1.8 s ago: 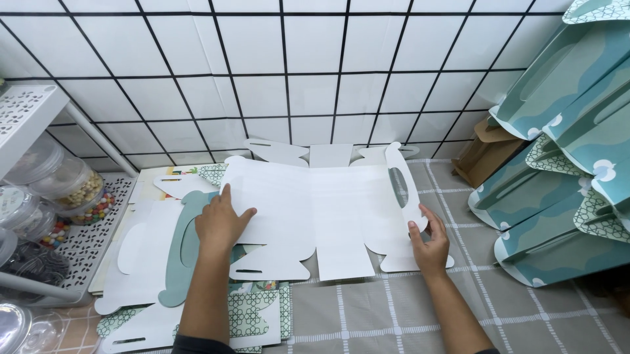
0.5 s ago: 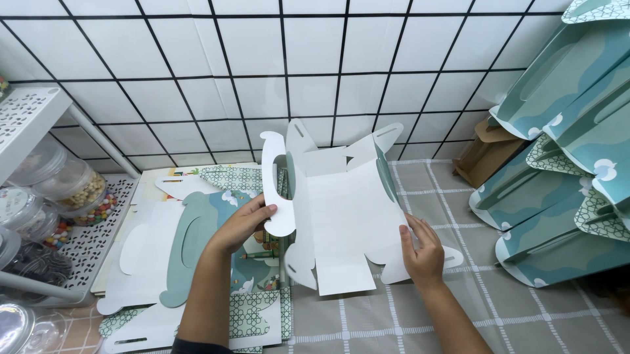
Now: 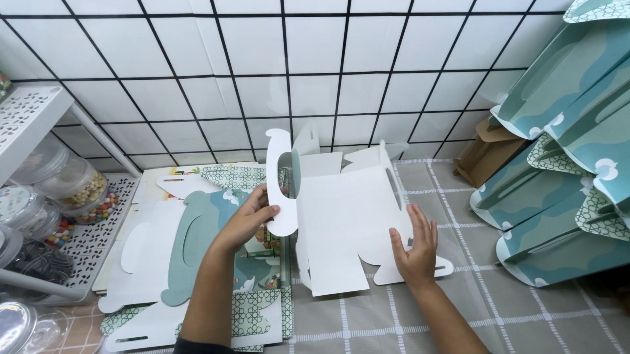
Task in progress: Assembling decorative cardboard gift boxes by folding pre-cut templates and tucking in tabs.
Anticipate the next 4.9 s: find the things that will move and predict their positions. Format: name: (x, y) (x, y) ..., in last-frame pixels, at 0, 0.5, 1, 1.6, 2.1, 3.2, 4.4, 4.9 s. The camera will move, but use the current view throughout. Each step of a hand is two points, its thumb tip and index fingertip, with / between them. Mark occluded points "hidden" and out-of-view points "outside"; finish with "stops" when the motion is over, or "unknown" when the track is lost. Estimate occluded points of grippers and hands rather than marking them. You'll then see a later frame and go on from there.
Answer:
teal and white cardboard gift box: (340, 216) (329, 217) (330, 212) (329, 207) (329, 206) stops
left hand: (278, 208)/(277, 185) (253, 210)/(230, 180) (321, 266)/(316, 232) (327, 299)/(332, 237) (333, 263)/(338, 241) (329, 240)/(329, 243) (331, 273)/(325, 263) (331, 277)/(324, 263)
right hand: (394, 228)/(406, 208) (353, 254)/(351, 232) (345, 251)/(351, 227) (349, 276)/(350, 232) (399, 286)/(393, 237) (423, 234)/(437, 206) (394, 236)/(419, 227) (375, 240)/(393, 219)

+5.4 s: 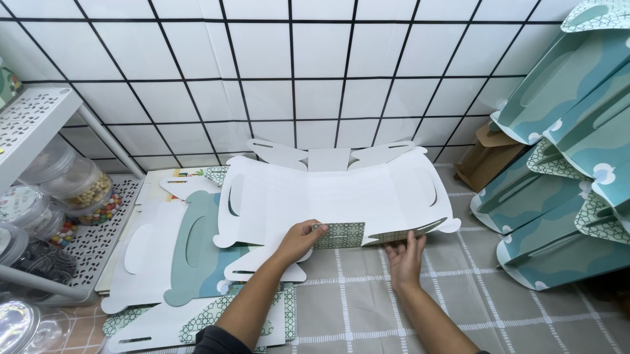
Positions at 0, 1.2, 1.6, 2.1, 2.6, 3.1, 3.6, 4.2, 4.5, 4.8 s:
teal and white cardboard gift box: (334, 202) (330, 196) (328, 197) (324, 197) (323, 197) (323, 196) (323, 197) (328, 188) (332, 183) (335, 183)
left hand: (325, 228)/(326, 235) (331, 233)/(331, 236) (333, 239)/(335, 242) (332, 247)/(333, 243) (299, 287)/(309, 226) (271, 250)/(266, 222) (269, 229)/(262, 224) (318, 222)/(325, 202) (342, 241)/(346, 212) (334, 233)/(340, 208)
right hand: (412, 235)/(422, 230) (355, 229)/(393, 209) (352, 231)/(388, 206) (343, 242)/(371, 209) (345, 240)/(374, 209) (346, 240)/(376, 208) (345, 241)/(373, 209) (347, 240)/(372, 209) (346, 241)/(370, 210) (353, 237)/(379, 210)

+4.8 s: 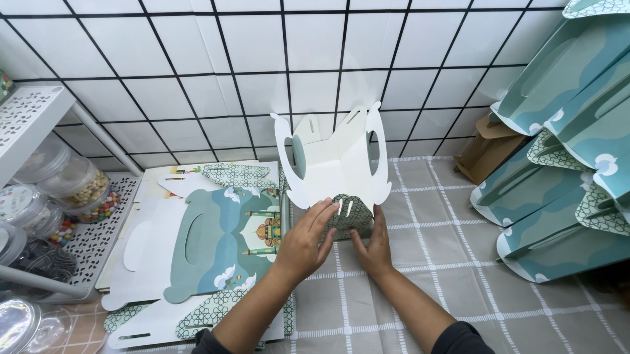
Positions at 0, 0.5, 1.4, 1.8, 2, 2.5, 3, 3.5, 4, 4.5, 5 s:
teal and white cardboard gift box: (332, 178) (333, 178) (350, 176) (348, 163) (344, 162) (358, 165) (367, 167) (366, 166) (366, 166) (364, 166) (364, 172)
left hand: (332, 228)/(337, 203) (329, 233)/(310, 211) (358, 260)/(330, 215) (338, 235)/(297, 197) (326, 225)/(285, 190) (348, 253)/(334, 206) (343, 249)/(332, 209) (313, 228)/(304, 192) (339, 213)/(332, 182) (309, 186)/(302, 171) (303, 213)/(297, 186)
right hand: (352, 232)/(377, 205) (351, 232)/(380, 204) (365, 227)/(404, 195) (377, 199)/(403, 178) (372, 195)/(383, 172) (361, 203)/(397, 174) (342, 223)/(375, 185) (343, 222)/(375, 185) (342, 222)/(374, 186) (345, 222)/(381, 188) (344, 223)/(371, 188)

